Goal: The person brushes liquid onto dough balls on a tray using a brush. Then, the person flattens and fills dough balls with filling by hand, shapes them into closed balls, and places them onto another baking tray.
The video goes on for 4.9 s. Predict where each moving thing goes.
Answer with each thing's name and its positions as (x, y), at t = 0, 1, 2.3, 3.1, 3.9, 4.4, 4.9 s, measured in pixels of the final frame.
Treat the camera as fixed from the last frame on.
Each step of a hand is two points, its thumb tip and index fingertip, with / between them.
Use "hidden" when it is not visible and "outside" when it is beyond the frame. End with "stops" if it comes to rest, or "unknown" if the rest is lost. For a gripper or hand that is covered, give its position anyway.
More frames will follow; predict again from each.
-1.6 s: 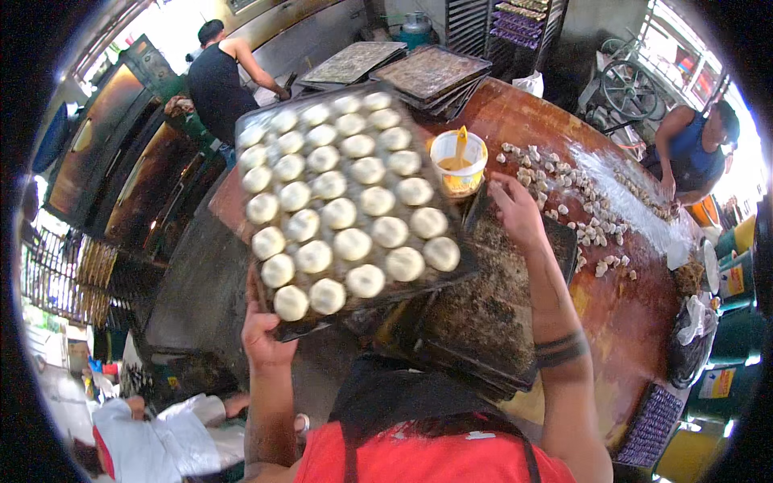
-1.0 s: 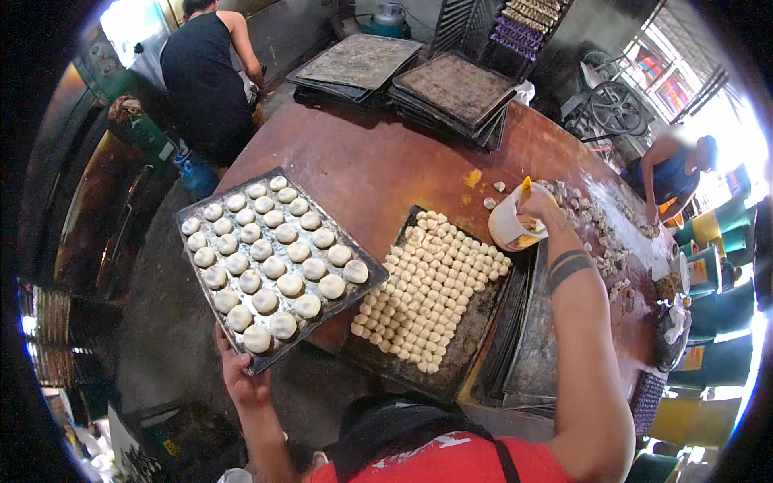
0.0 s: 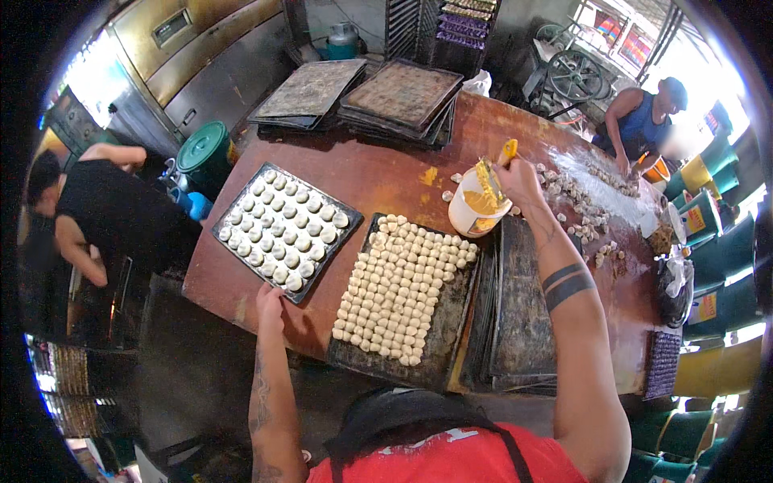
yellow-handled brush: (495, 173) (463, 185) (487, 185) (479, 192) (489, 205) (280, 187) (275, 162)
left hand: (281, 290)/(270, 278) (319, 444)/(317, 448) (313, 429)/(315, 424) (269, 391)/(270, 388) (278, 400)/(279, 395) (276, 452)/(281, 449) (254, 435)/(253, 432)
right hand: (493, 165)/(504, 170) (459, 181)/(463, 181) (485, 169)/(499, 173) (487, 183)/(501, 187) (497, 196)/(504, 189) (275, 183)/(280, 179) (274, 158)/(282, 151)

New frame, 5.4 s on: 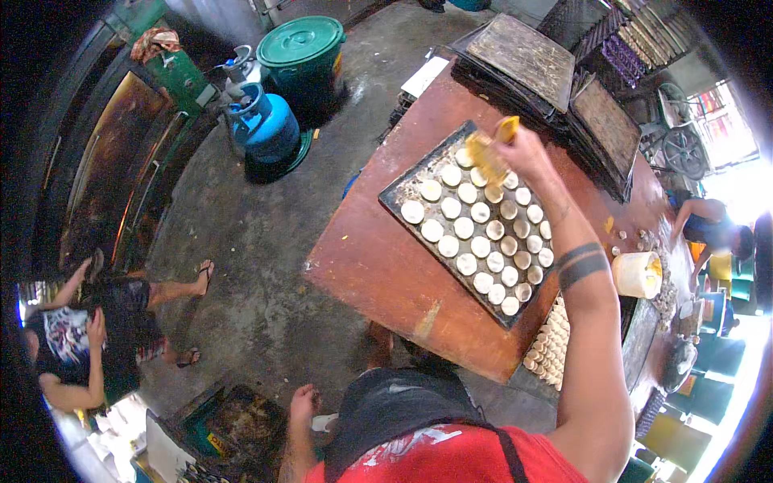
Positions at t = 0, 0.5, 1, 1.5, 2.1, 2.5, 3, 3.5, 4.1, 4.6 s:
yellow-handled brush: (493, 149) (472, 168) (505, 225) (491, 256) (490, 263) (421, 232) (552, 248) (546, 216) (474, 146) (565, 245)
left hand: (313, 390)/(311, 385) (321, 393)/(321, 389) (324, 379)/(325, 376) (321, 382)/(321, 378) (325, 380)/(325, 376) (321, 380)/(321, 376) (320, 387)/(319, 384) (317, 370)/(318, 366) (304, 380)/(304, 372) (314, 382)/(316, 376)
right hand: (490, 138)/(497, 134) (473, 167)/(472, 159) (506, 218)/(510, 223) (493, 248)/(490, 249) (495, 258)/(496, 257) (423, 223)/(428, 213) (560, 238)/(562, 236) (550, 207)/(551, 212) (469, 131)/(471, 132) (562, 239)/(567, 234)

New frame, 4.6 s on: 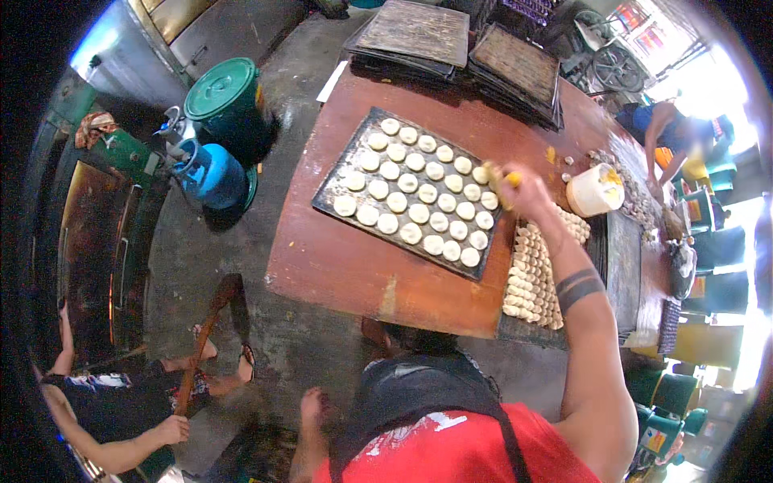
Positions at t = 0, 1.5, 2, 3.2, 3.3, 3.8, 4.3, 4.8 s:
yellow-handled brush: (502, 184) (354, 137) (571, 151) (615, 194) stops
handful of floured filling pieces: hidden hidden hidden (626, 201) (626, 201) (626, 201) (605, 196) (634, 245)
left hand: (322, 392)/(322, 386) (332, 415)/(328, 409) (345, 387)/(344, 385) (516, 266)/(516, 256) (528, 277)/(528, 268) (573, 308)/(571, 299) (579, 363)/(575, 356) (586, 359)/(580, 350)
right hand: (502, 181)/(505, 174) (357, 143)/(354, 139) (570, 157)/(574, 147) (608, 355)/(612, 350) (608, 352)/(612, 347) (639, 291)/(640, 285) (602, 199)/(598, 193) (628, 244)/(626, 235)

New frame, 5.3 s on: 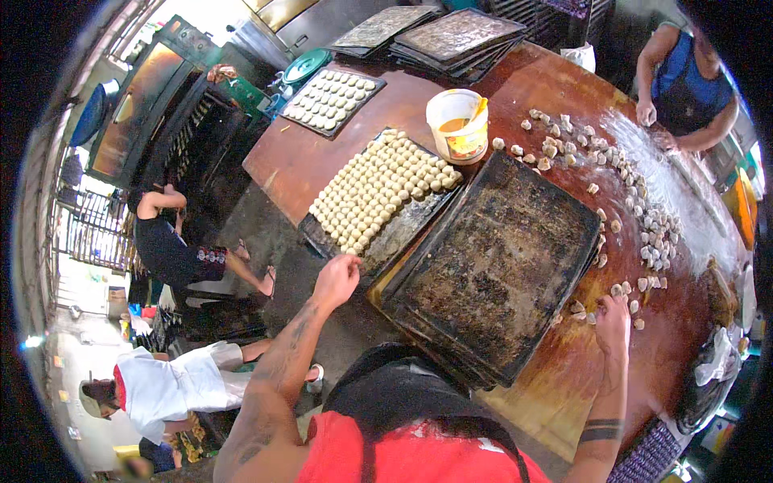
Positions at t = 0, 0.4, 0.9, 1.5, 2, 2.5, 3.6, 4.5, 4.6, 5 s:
pale dough ball: hidden hidden (391, 252) (438, 264) (463, 279) (498, 283) (492, 358) stops
pale dough ball: hidden hidden hidden hidden hidden hidden (356, 235) (491, 277) (510, 278) (492, 265)
brown filling piece: hidden hidden (406, 257) (449, 270) hidden hidden hidden hidden hidden hidden
brown filling piece: hidden hidden hidden hidden hidden hidden (584, 345) (476, 294) (490, 294) hidden
left hand: (355, 271)/(357, 264) (360, 246)/(359, 243) (404, 254)/(413, 244) (432, 260)/(448, 247) (465, 272)/(478, 261) (501, 292)/(511, 278) (361, 242)/(361, 236) (466, 288)/(474, 274) (473, 290)/(478, 279) (477, 279)/(486, 266)
right hand: (605, 307)/(605, 297) (602, 361)/(606, 353) (395, 262)/(405, 250) (441, 267)/(450, 257) (469, 283)/(479, 259) (492, 307)/(522, 283) (577, 359)/(585, 352) (474, 299)/(488, 280) (482, 293)/(492, 279) (479, 301)/(487, 285)

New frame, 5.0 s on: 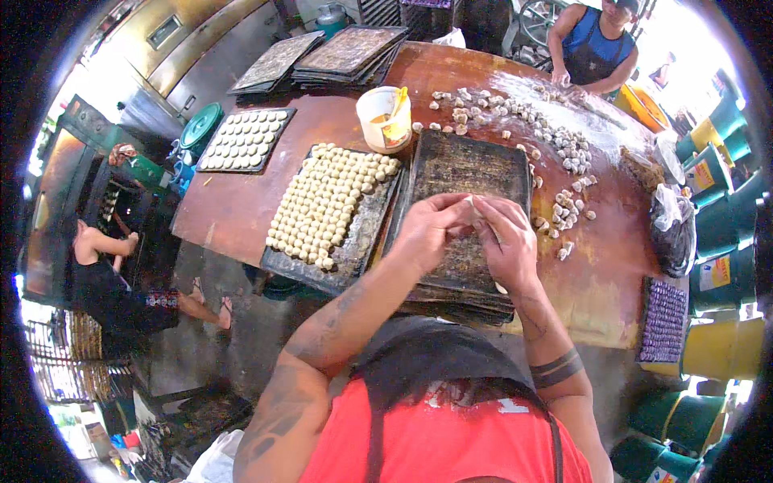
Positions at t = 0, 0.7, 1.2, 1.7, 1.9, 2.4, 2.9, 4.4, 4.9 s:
pale dough ball: (469, 203) (507, 246) (500, 261) stops
pale dough ball: hidden hidden hidden (336, 255) (425, 235) (469, 223) (483, 219) (507, 246) (507, 246)
brown filling piece: hidden hidden hidden (545, 252) (467, 241) (471, 232) hidden hidden hidden
brown filling piece: hidden hidden hidden hidden hidden hidden hidden (533, 229) (496, 233)
left hand: (471, 207)/(469, 200) (501, 261)/(498, 232) (442, 278)/(440, 268) (342, 256)/(342, 250) (420, 238)/(418, 224) (465, 223)/(466, 210) (482, 213)/(484, 205) (369, 251)/(366, 250) (397, 224)/(394, 219)
right hand: (480, 224)/(483, 205) (509, 247)/(510, 237) (490, 282)/(497, 261) (540, 254)/(546, 247) (469, 244)/(472, 232) (472, 234)/(475, 212) (492, 226)/(496, 209) (530, 245)/(531, 228) (499, 240)/(502, 229)

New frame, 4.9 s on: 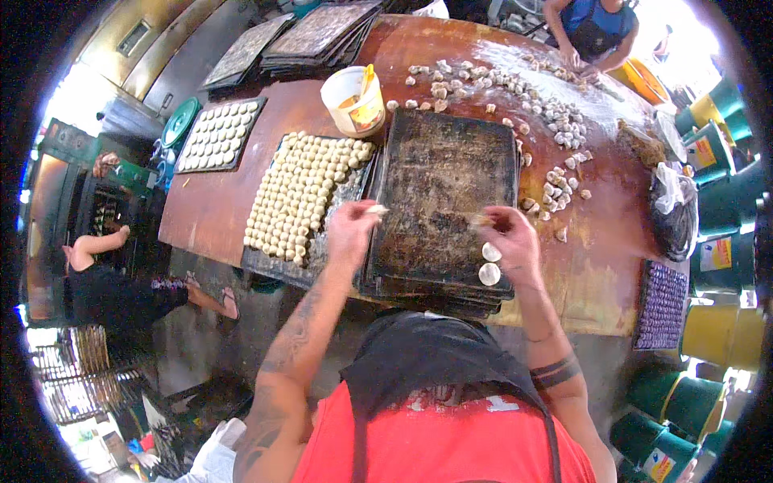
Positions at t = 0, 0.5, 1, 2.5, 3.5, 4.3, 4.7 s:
pale dough ball: (377, 210) (458, 207) (471, 187) (497, 206) stops
pale dough ball: hidden hidden hidden (363, 233) (456, 205) (471, 195) (479, 216)
brown filling piece: (479, 221) (463, 214) hidden hidden hidden hidden hidden
left hand: (372, 215)/(369, 209) (451, 206)/(452, 193) (461, 191)/(458, 178) (366, 230)/(365, 227) (447, 209)/(449, 194) (470, 192)/(467, 184) (473, 213)/(469, 203)
right hand: (482, 229)/(486, 216) (463, 223)/(466, 199) (470, 204)/(473, 187) (528, 207)/(529, 196) (460, 216)/(463, 185) (467, 212)/(470, 186) (466, 229)/(474, 215)

